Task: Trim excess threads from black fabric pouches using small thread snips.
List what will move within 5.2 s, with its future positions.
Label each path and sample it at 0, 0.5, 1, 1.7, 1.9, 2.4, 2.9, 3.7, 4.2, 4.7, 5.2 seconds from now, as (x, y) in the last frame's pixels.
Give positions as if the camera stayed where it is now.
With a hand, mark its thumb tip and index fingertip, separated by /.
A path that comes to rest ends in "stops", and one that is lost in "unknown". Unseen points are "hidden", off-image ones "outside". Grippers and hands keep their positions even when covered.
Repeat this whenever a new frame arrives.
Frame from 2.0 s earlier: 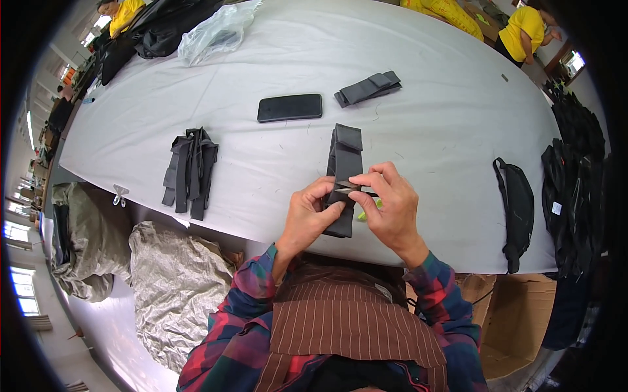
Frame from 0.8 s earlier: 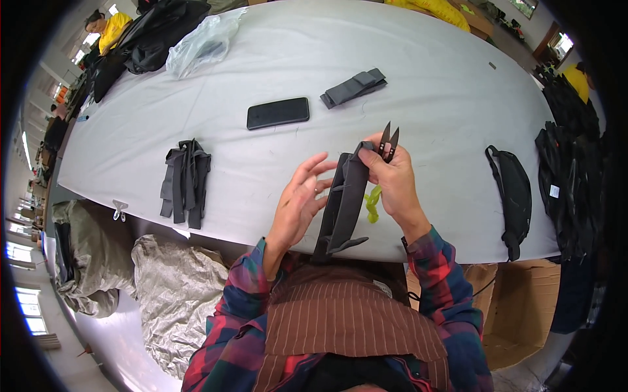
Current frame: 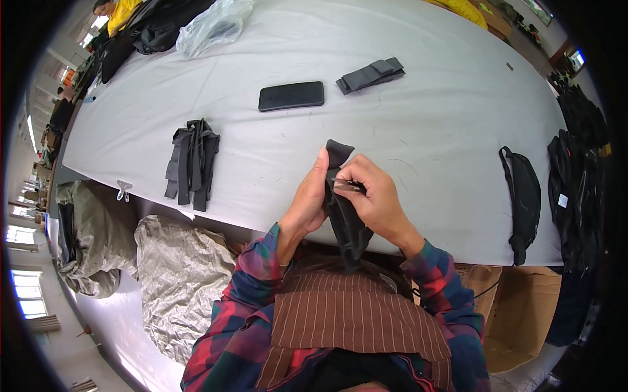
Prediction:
black fabric pouch with flaps: (344, 208) (340, 209) (348, 205) (348, 207) (345, 206) (343, 206) (343, 204) (352, 171) (328, 182) (334, 182) (328, 181)
black thread snips with yellow-green cord: (351, 186) (354, 191) (369, 181) (360, 182) (365, 181) (337, 175) (365, 174) (387, 170) (368, 192) stops
left hand: (322, 148)/(350, 161) (326, 149)/(334, 165) (334, 169)/(332, 160) (327, 165)/(332, 163) (328, 166)/(327, 163) (345, 179)/(329, 166) (342, 180)/(334, 153) (309, 163)/(311, 153) (333, 179)/(325, 162) (340, 188)/(335, 164) (333, 190)/(327, 163)
right hand: (337, 186)/(345, 185) (339, 196)/(345, 181) (350, 182)/(353, 185) (353, 189)/(351, 178) (356, 186)/(357, 178) (351, 177)/(347, 168) (357, 175)/(356, 163) (362, 176)/(366, 157) (353, 195)/(351, 180) (369, 202)/(371, 194) (365, 199)/(367, 194)

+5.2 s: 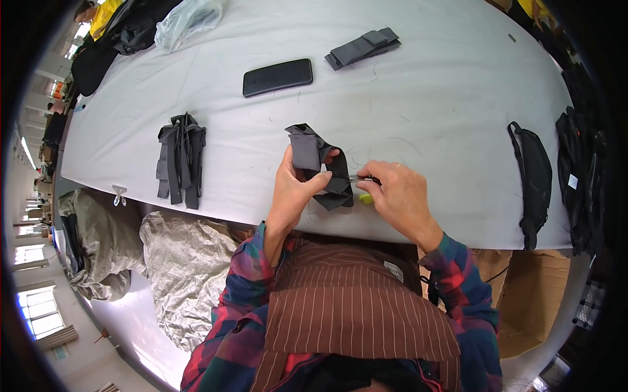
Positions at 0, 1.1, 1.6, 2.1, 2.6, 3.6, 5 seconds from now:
black fabric pouch with flaps: (322, 166) (322, 182) (326, 169) (333, 170) (320, 181) (316, 192) (319, 194)
black thread snips with yellow-green cord: (365, 178) (338, 163) (344, 154) (357, 158) (337, 164) (329, 169) (327, 180)
left hand: (328, 176)/(320, 146) (316, 169)/(314, 168) (321, 168)/(321, 155) (314, 155)/(307, 133) (299, 158)/(295, 145) (309, 166)/(299, 151) (311, 166)/(314, 159)
right hand: (364, 182)/(366, 178) (341, 174)/(337, 148) (343, 162)/(335, 134) (345, 168)/(332, 166) (327, 176)/(326, 151) (336, 178)/(339, 179) (335, 180)/(337, 179)

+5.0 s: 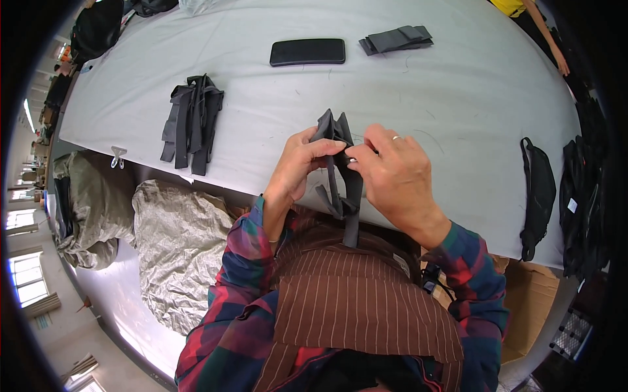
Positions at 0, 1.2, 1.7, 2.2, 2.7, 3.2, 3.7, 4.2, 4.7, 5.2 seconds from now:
black fabric pouch with flaps: (341, 174) (322, 161) (314, 157) (304, 154) (302, 151) (327, 134) (351, 129) (352, 129) (335, 133) (347, 142)
black thread snips with yellow-green cord: (354, 160) (370, 168) (374, 170) (392, 157) (388, 157) (359, 154) (408, 134) (395, 139) (407, 135) (386, 154)
left hand: (338, 144)/(338, 138) (313, 132)/(336, 111) (304, 124)/(326, 98) (292, 123)/(322, 95) (292, 116)/(318, 87) (316, 114)/(322, 84) (334, 135)/(340, 88) (329, 128)/(316, 110) (347, 131)/(335, 117) (354, 139)/(350, 121)
right hand: (363, 161)/(365, 160) (347, 177)/(340, 177) (350, 170)/(344, 169) (367, 158)/(367, 164) (360, 156)/(365, 158) (340, 157)/(356, 118) (377, 147)/(380, 104) (367, 139)/(372, 115) (383, 140)/(382, 119) (383, 158)/(385, 149)

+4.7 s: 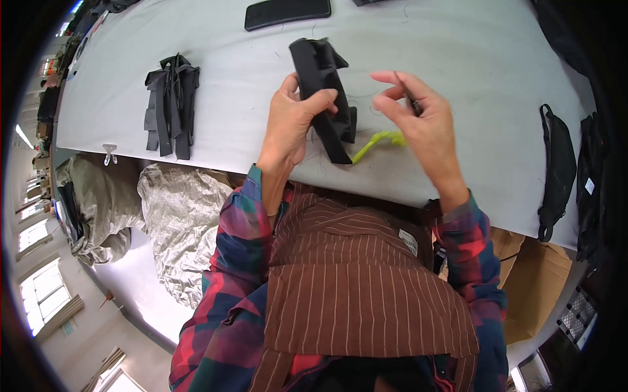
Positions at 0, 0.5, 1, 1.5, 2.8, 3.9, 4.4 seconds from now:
black fabric pouch with flaps: (323, 98) (339, 106) (341, 108) (340, 108) (338, 112) (236, 121) (206, 155)
black thread snips with yellow-green cord: (409, 96) (386, 118) (386, 121) (382, 124) hidden (442, 57) (278, 146)
left hand: (336, 95)/(322, 80) (346, 103)/(341, 82) (346, 105)/(342, 82) (346, 107)/(342, 82) (341, 113)/(339, 84) (213, 119)/(225, 90) (183, 159)/(202, 106)
right hand: (379, 104)/(376, 78) (383, 123)/(385, 112) (384, 124)/(388, 120) (381, 125)/(386, 123) (362, 128)/(366, 123) (440, 65)/(450, 45) (283, 153)/(276, 139)

